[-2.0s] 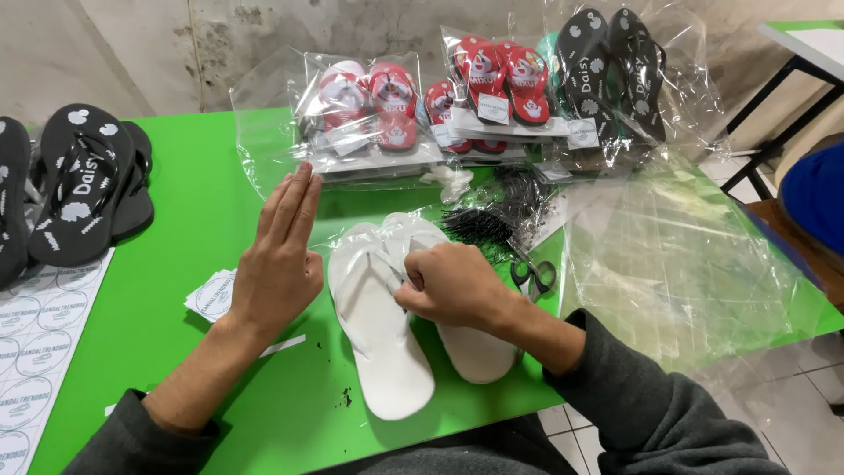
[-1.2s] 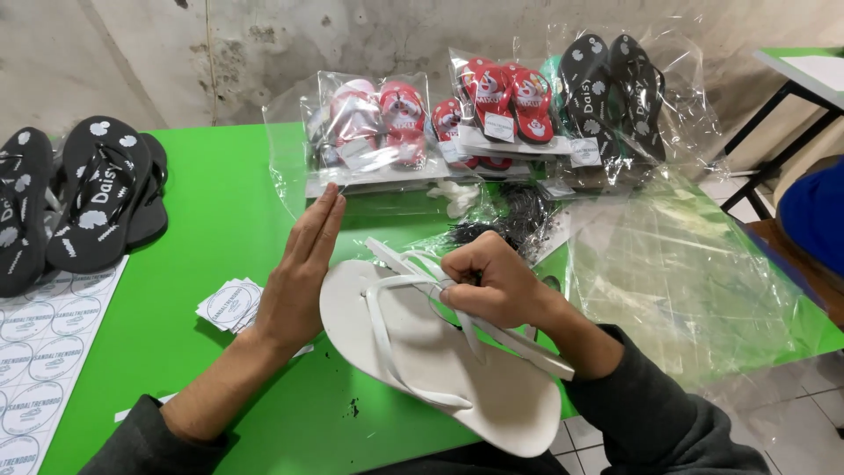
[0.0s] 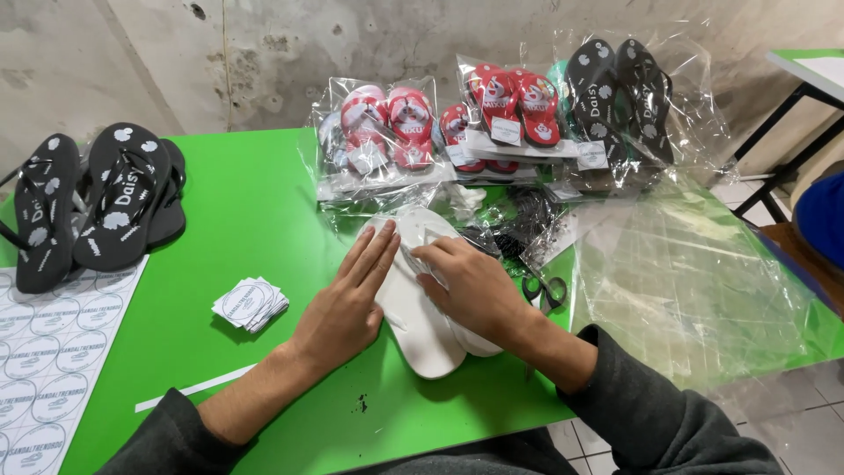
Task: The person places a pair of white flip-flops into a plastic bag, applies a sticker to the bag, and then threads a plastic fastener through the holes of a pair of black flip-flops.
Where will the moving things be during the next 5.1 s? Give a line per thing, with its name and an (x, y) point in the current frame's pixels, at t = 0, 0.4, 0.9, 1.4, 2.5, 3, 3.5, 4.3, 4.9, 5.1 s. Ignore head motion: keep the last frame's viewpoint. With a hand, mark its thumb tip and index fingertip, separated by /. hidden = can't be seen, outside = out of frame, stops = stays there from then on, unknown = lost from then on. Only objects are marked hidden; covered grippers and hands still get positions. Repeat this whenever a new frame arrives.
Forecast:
pair of white flip-flops: (425, 293) (421, 292) (414, 269) (413, 252) (403, 275) (416, 238) (403, 247) (410, 216) (433, 210) (441, 209)
clear plastic bag: (393, 191) (391, 196) (384, 182) (369, 182) (375, 216) (394, 204) (397, 209) (416, 207) (428, 207) (433, 211)
left hand: (362, 303)/(401, 237) (360, 302)/(399, 237) (365, 311)/(402, 246) (380, 322)/(430, 268) (393, 303)/(423, 268) (374, 299)/(416, 257) (375, 305)/(430, 269) (426, 315)/(449, 293) (378, 318)/(448, 294) (405, 334)/(414, 318)
right hand: (423, 276)/(418, 256) (412, 289)/(397, 260) (419, 274)/(409, 226) (416, 271)/(406, 220) (399, 303)/(381, 260) (411, 259)/(417, 204) (411, 274)/(398, 221) (413, 256)/(416, 202) (440, 228)/(462, 177) (453, 225)/(477, 171)

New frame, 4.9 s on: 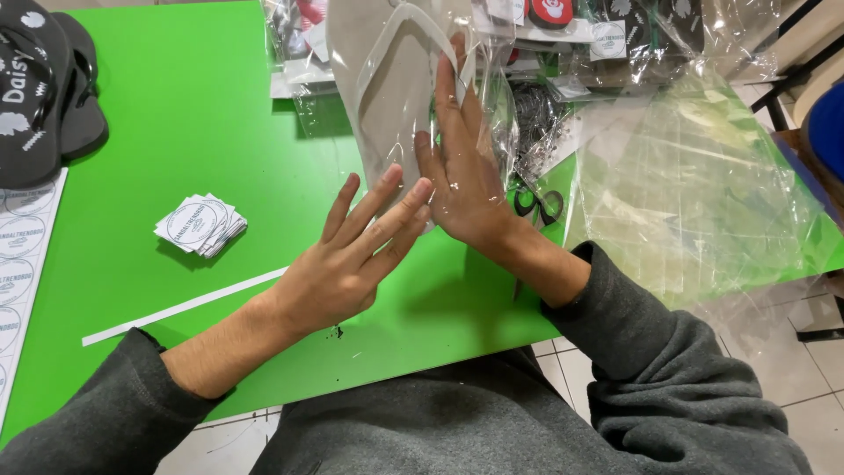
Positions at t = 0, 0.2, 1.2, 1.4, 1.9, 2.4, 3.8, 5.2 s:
pair of white flip-flops: (409, 103) (418, 101) (426, 96) (434, 88) (425, 97) (387, 183) (381, 196) (382, 199)
clear plastic bag: (402, 99) (408, 104) (426, 108) (441, 111) (436, 136) (397, 200) (383, 222) (384, 221)
left hand: (346, 240)/(428, 212) (378, 258)/(387, 240) (398, 239)/(400, 241) (420, 269)/(412, 277) (416, 303)/(414, 307) (285, 154)/(273, 144) (399, 329)/(420, 309) (411, 310)/(393, 308)
right hand: (419, 128)/(447, 56) (434, 123)/(467, 46) (425, 124)/(476, 32) (432, 112)/(492, 16) (412, 125)/(461, 27) (370, 206)/(375, 130) (371, 239)/(373, 176) (363, 236)/(364, 183)

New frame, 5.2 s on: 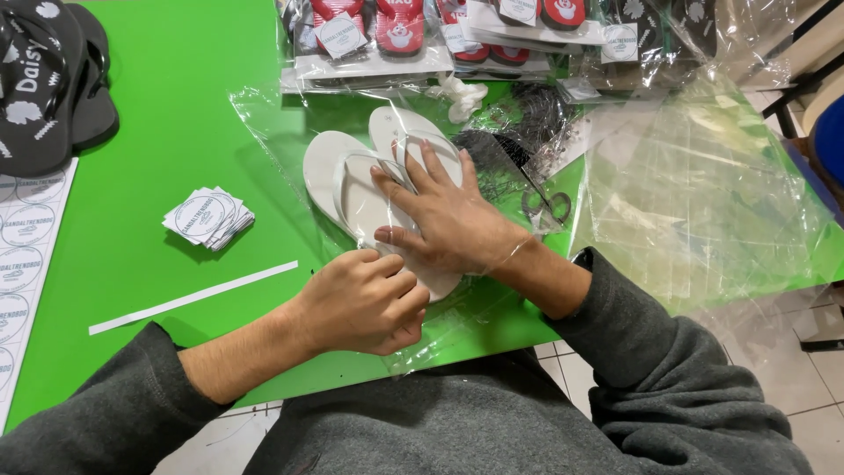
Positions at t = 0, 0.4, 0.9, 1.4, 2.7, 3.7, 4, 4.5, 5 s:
pair of white flip-flops: (393, 195) (396, 191) (383, 178) (375, 168) (401, 190) (401, 190) (394, 192) (403, 189) (397, 194)
left hand: (418, 307)/(400, 305) (405, 322)/(392, 322) (406, 340)/(390, 339) (413, 343)/(388, 343) (339, 356)/(314, 376) (325, 420)/(332, 397) (342, 414)/(347, 375) (338, 399)/(336, 371) (337, 397)/(333, 372)
right hand: (372, 232)/(373, 180) (377, 221)/(382, 166) (365, 214)/(376, 150) (354, 212)/(361, 133) (463, 378)/(429, 316) (458, 375)/(435, 363) (435, 341)/(399, 314) (447, 316)/(424, 272) (446, 309)/(406, 273)

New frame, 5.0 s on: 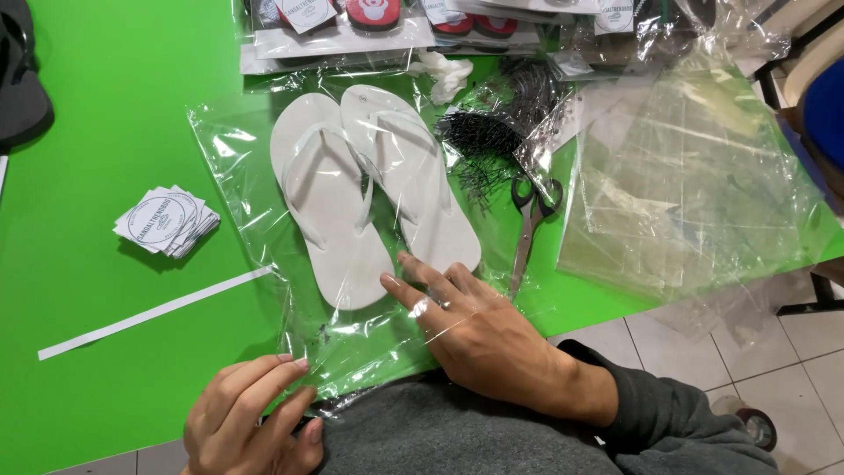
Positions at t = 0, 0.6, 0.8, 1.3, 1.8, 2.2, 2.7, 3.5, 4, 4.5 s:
clear plastic bag: (365, 235) (366, 236) (366, 235) (364, 234) (360, 239) (369, 247) (381, 250) (378, 245) (380, 248) (389, 242)
white sticker with round logo: (164, 219) (164, 219) (164, 219) (164, 219) (164, 219) (164, 219) (183, 222) (156, 222) (166, 231) (370, 343)
left hand: (316, 422)/(312, 391) (322, 401)/(317, 360) (323, 399)/(317, 361) (310, 408)/(312, 375) (262, 399)/(270, 381) (178, 283)/(164, 213) (161, 262)/(173, 228) (148, 236)/(144, 222) (153, 253)/(154, 232) (332, 361)/(354, 371)
right hand: (432, 316)/(387, 280) (426, 313)/(394, 274) (426, 314)/(387, 282) (431, 352)/(395, 331) (476, 341)/(454, 332) (467, 343)/(451, 338) (479, 332)/(454, 338) (474, 332)/(452, 334) (471, 327)/(452, 332) (469, 333)/(467, 332)

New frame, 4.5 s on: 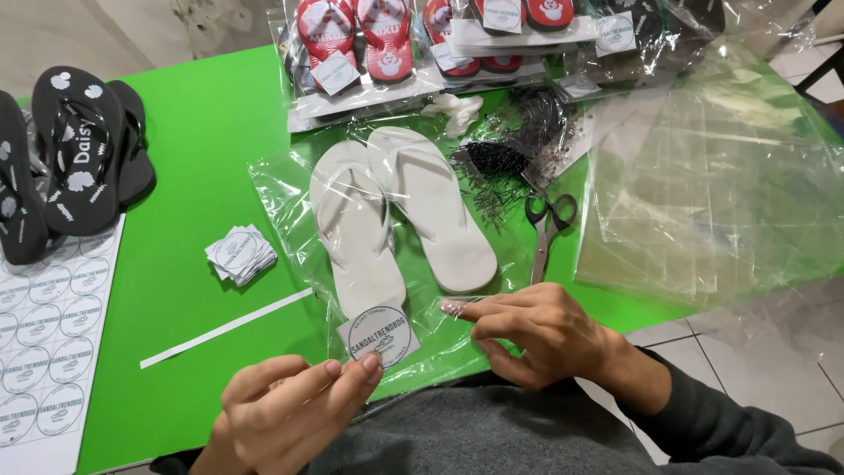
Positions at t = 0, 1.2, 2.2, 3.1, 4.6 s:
clear plastic bag: (402, 257) (392, 266) (390, 262) (382, 263) (385, 268)
white sticker with round logo: (380, 338) (397, 356) (366, 300) (355, 291) (347, 303)
left hand: (357, 360)/(375, 369) (386, 361)/(377, 355) (337, 399)/(329, 378) (322, 358)/(311, 329) (287, 352)/(276, 336)
right hand: (479, 337)/(475, 334) (442, 371)/(404, 362) (395, 347)/(374, 301) (394, 354)/(363, 304) (515, 243)/(498, 229)

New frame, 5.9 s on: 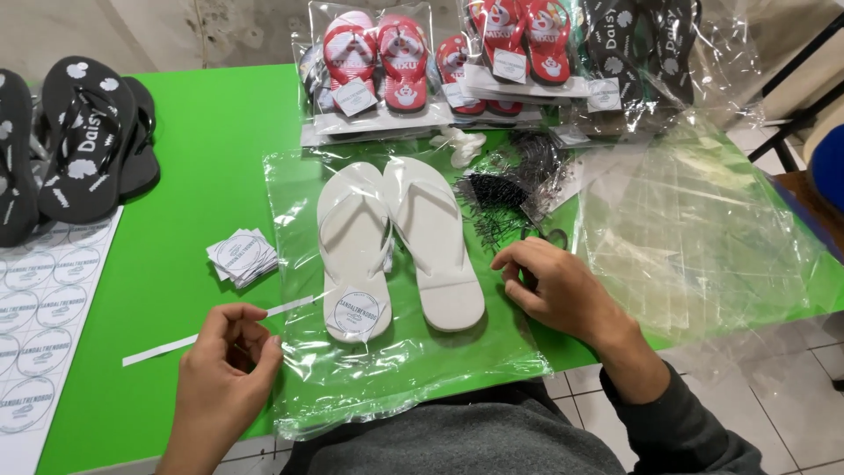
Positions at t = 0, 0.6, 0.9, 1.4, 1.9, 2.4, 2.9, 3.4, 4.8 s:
left hand: (276, 341)/(266, 321) (283, 336)/(284, 307) (296, 336)/(292, 308) (276, 325)/(274, 298) (295, 312)/(281, 294) (291, 316)/(289, 295) (290, 313)/(300, 284) (275, 329)/(289, 297) (326, 399)/(320, 402)
right hand: (507, 280)/(498, 271) (503, 275)/(496, 267) (505, 276)/(497, 268) (511, 276)/(497, 272) (505, 279)/(496, 263) (507, 274)/(495, 264) (506, 275)/(496, 267) (507, 274)/(503, 268) (496, 364)/(508, 364)

